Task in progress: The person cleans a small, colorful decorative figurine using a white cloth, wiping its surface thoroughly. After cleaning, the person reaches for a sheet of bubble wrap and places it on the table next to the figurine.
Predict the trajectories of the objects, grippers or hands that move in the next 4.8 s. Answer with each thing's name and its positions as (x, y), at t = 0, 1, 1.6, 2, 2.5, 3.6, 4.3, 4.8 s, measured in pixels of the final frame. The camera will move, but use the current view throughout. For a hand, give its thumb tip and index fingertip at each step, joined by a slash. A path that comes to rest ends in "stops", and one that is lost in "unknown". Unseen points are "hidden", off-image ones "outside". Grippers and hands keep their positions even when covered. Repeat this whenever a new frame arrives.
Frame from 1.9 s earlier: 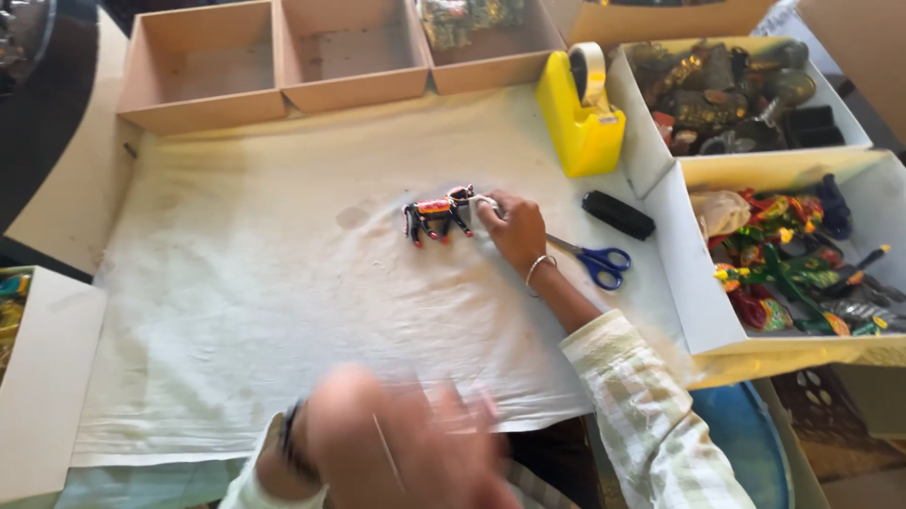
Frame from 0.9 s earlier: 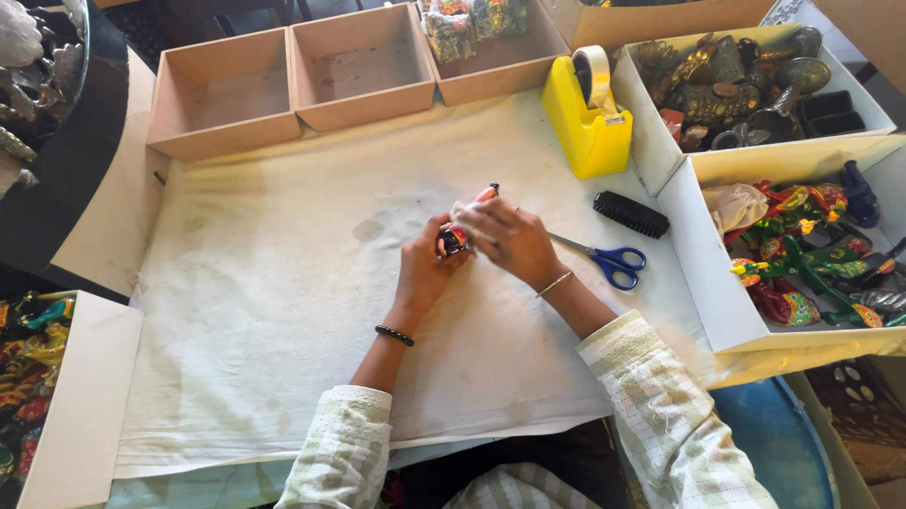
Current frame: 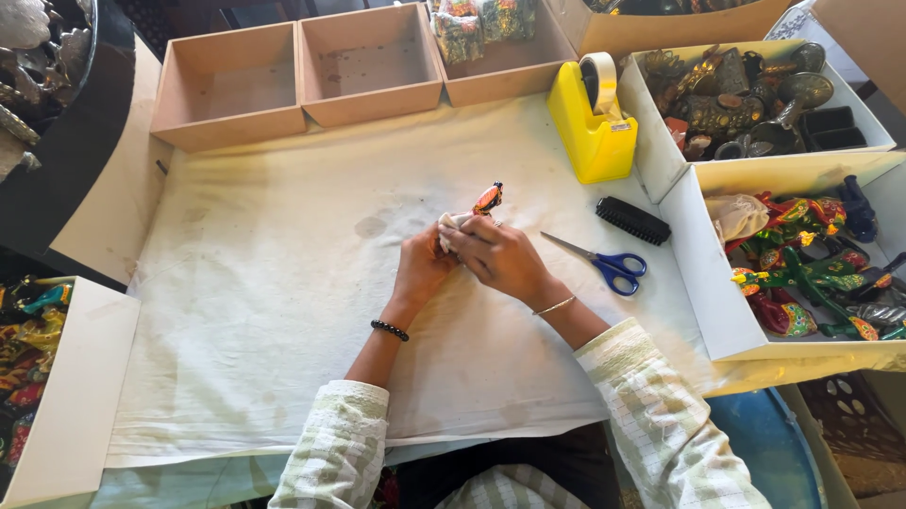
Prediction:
black and red horse figurine: (476, 213) (475, 213) (464, 229) (465, 234) (463, 230) (463, 231) (461, 236) (470, 228)
small white wiping cloth: (452, 225) (457, 219) (486, 193) (475, 204) (485, 193) (481, 198) (471, 208) (500, 186)
right hand: (461, 248)/(443, 228) (468, 242)/(449, 223) (492, 219)/(477, 203) (482, 227)/(465, 214) (486, 212)/(476, 197) (487, 217)/(475, 199) (480, 232)/(458, 221) (503, 201)/(492, 183)

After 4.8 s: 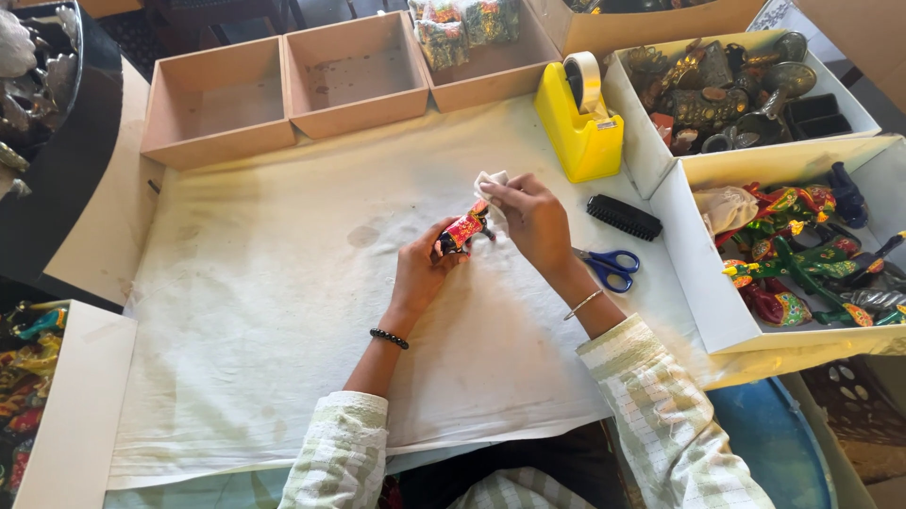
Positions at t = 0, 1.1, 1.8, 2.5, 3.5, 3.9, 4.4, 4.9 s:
black and red horse figurine: (463, 230) (456, 235) (453, 238) (460, 234) (459, 236) (465, 232) (478, 212) (460, 235)
small white wiping cloth: (491, 188) (466, 206) (451, 210) (471, 197) (466, 199) (485, 185) (441, 230) (460, 212)
left hand: (467, 258)/(455, 216) (463, 256)/(450, 225) (463, 253)/(451, 233) (469, 257)/(458, 220) (469, 255)/(459, 216) (469, 255)/(460, 215) (455, 253)/(451, 236) (469, 255)/(454, 223)
right hand: (495, 203)/(483, 185) (469, 226)/(463, 217) (465, 235)/(449, 220) (478, 225)/(465, 210) (478, 225)/(463, 212) (483, 212)/(480, 195) (451, 242)/(443, 229) (489, 225)/(467, 219)

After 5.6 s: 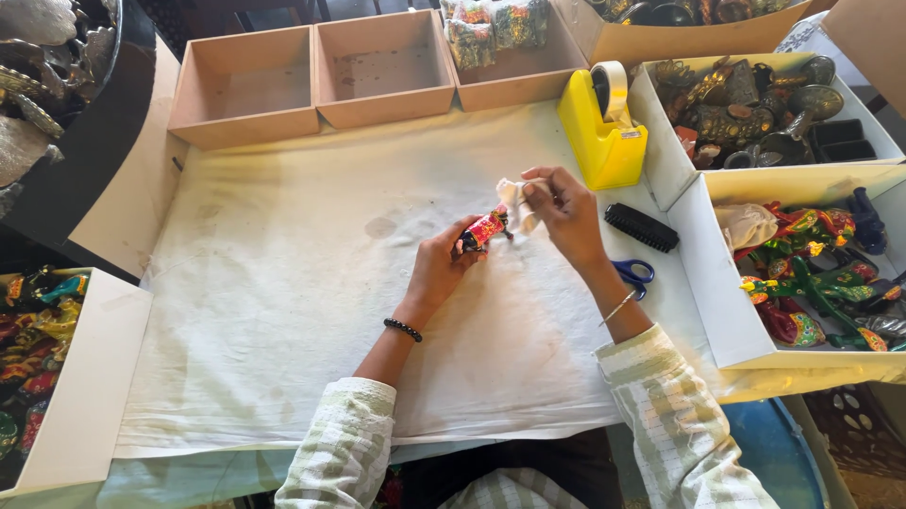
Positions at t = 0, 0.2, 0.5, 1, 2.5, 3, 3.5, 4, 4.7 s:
black and red horse figurine: (484, 229) (485, 229) (486, 228) (470, 238) (483, 207) (489, 206) (479, 226) stops
small white wiping cloth: (515, 202) (519, 192) (505, 197) (477, 212) (467, 221) (474, 213) (500, 199) (503, 197) (528, 216)
left hand: (484, 256)/(477, 214) (482, 254)/(479, 214) (483, 255)/(478, 216) (481, 253)/(472, 227) (472, 261)/(471, 236) (468, 260)/(474, 228) (468, 262)/(476, 222) (465, 260)/(482, 221) (466, 258)/(482, 217)
right hand: (529, 186)/(526, 179) (527, 186)/(532, 175) (515, 215)/(501, 193) (488, 235)/(467, 217) (485, 241)/(468, 227) (483, 233)/(471, 217) (497, 223)/(489, 204) (494, 222)/(492, 204) (526, 216)/(518, 205)

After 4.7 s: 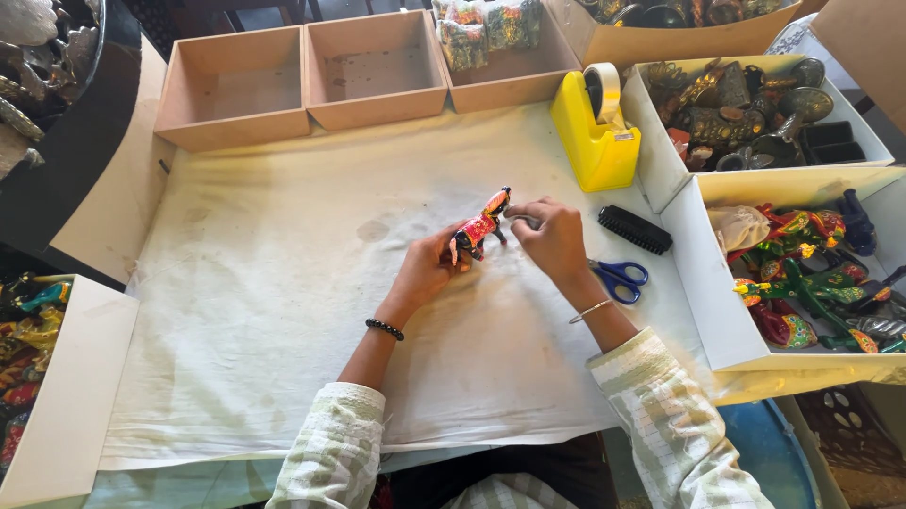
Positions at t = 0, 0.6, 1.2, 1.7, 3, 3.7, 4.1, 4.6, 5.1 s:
small white wiping cloth: (520, 219) (526, 218) (520, 220) (536, 217) (514, 224) (517, 225) (519, 244) (514, 219) (502, 211)
left hand: (458, 261)/(474, 220) (461, 259)/(477, 220) (462, 259)/(474, 217) (432, 251)/(455, 227) (477, 258)/(457, 203) (481, 262)/(471, 208) (481, 262)/(479, 212) (480, 250)/(466, 208) (481, 252)/(460, 211)
right hand: (518, 219)/(509, 209) (509, 218)/(512, 205) (511, 217)/(507, 206) (531, 194)/(521, 184) (514, 227)/(507, 222) (507, 225)/(512, 212) (508, 218)/(505, 220) (510, 216)/(511, 204) (501, 219)/(504, 214)

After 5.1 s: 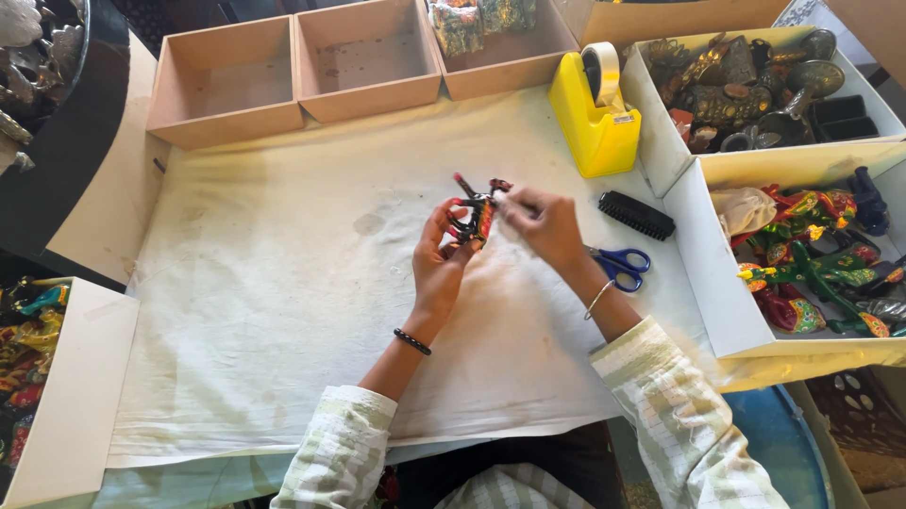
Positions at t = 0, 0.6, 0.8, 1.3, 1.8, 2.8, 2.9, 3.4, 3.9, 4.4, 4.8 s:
small white wiping cloth: (503, 202) (477, 215) (474, 209) (478, 218) (504, 259) (503, 207) (511, 195) (513, 202) (482, 215) (476, 220) (487, 258)
left hand: (481, 244)/(459, 202) (468, 239)/(452, 196) (473, 241)/(454, 196) (479, 248)/(471, 206) (479, 250)/(476, 206) (470, 242)/(465, 199) (470, 242)/(463, 198) (459, 230)/(447, 194) (457, 233)/(445, 195) (469, 242)/(462, 200) (463, 237)/(450, 199)
right hand: (501, 210)/(505, 205) (495, 219)/(482, 208) (488, 219)/(475, 206) (485, 234)/(472, 217) (490, 235)/(477, 227) (514, 212)/(504, 200) (519, 204)/(510, 187) (514, 204)/(509, 188) (497, 230)/(470, 208) (485, 244)/(475, 207) (480, 237)/(471, 223)

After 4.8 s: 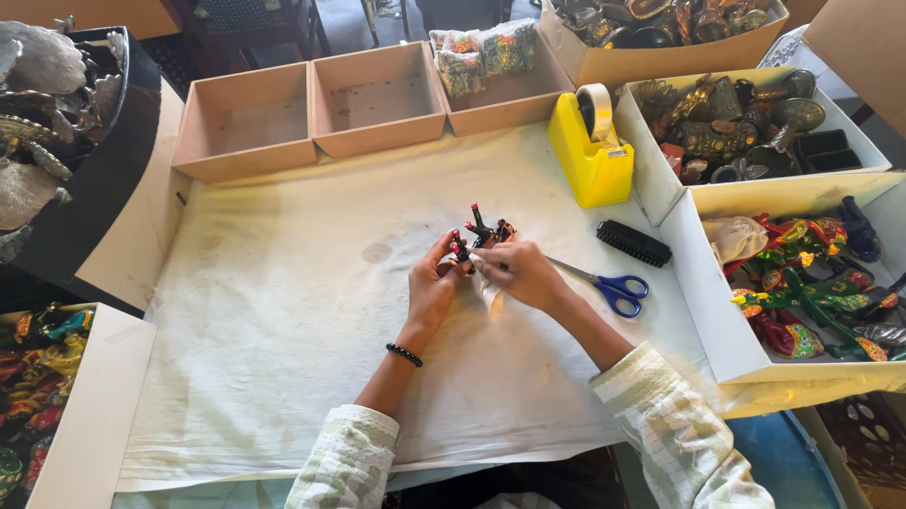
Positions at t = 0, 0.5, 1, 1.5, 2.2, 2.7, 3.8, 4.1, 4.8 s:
small white wiping cloth: (487, 284) (480, 280) (485, 284) (500, 246) (498, 266) (494, 261) (505, 255) (506, 261) (476, 258)
left hand: (465, 264)/(451, 229) (469, 270)/(460, 227) (470, 269)/(464, 230) (461, 265)/(460, 229) (465, 270)/(470, 231) (468, 267)/(467, 229) (480, 270)/(473, 234) (479, 270)/(473, 233) (472, 261)/(455, 232)
right hand: (480, 265)/(471, 251) (476, 260)/(473, 240) (481, 266)/(476, 251) (497, 240)/(501, 215) (497, 251)/(494, 236) (493, 249)/(495, 215) (504, 240)/(507, 224) (499, 256)/(497, 234) (488, 265)/(478, 256)

